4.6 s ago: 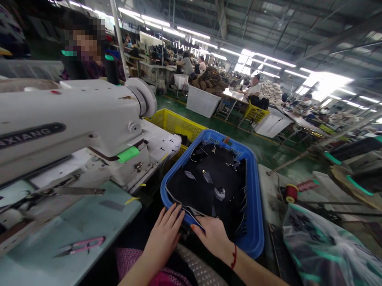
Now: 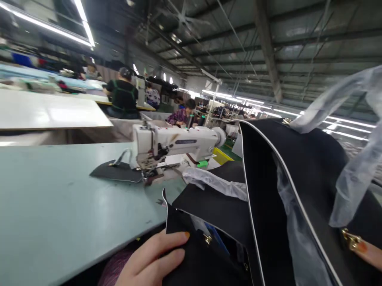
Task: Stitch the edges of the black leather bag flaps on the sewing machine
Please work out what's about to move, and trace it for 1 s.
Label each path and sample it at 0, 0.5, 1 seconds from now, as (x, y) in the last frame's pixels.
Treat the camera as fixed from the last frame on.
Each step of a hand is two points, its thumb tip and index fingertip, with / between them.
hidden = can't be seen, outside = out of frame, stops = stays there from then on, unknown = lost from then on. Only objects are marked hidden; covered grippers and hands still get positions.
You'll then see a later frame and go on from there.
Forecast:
bunch of black leather bag flaps with wrapped handles: hidden (9, 229) outside

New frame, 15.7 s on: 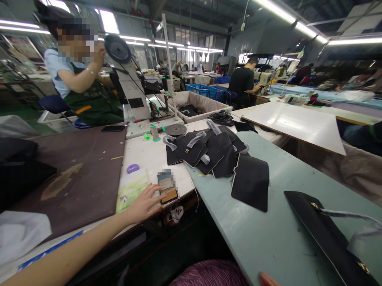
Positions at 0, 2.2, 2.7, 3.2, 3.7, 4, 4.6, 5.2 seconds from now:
left hand: (159, 206)/(167, 197) (167, 201)/(173, 192) (165, 200)/(170, 190) (169, 203)/(174, 193) (155, 203)/(157, 193) (148, 220)/(150, 201) stops

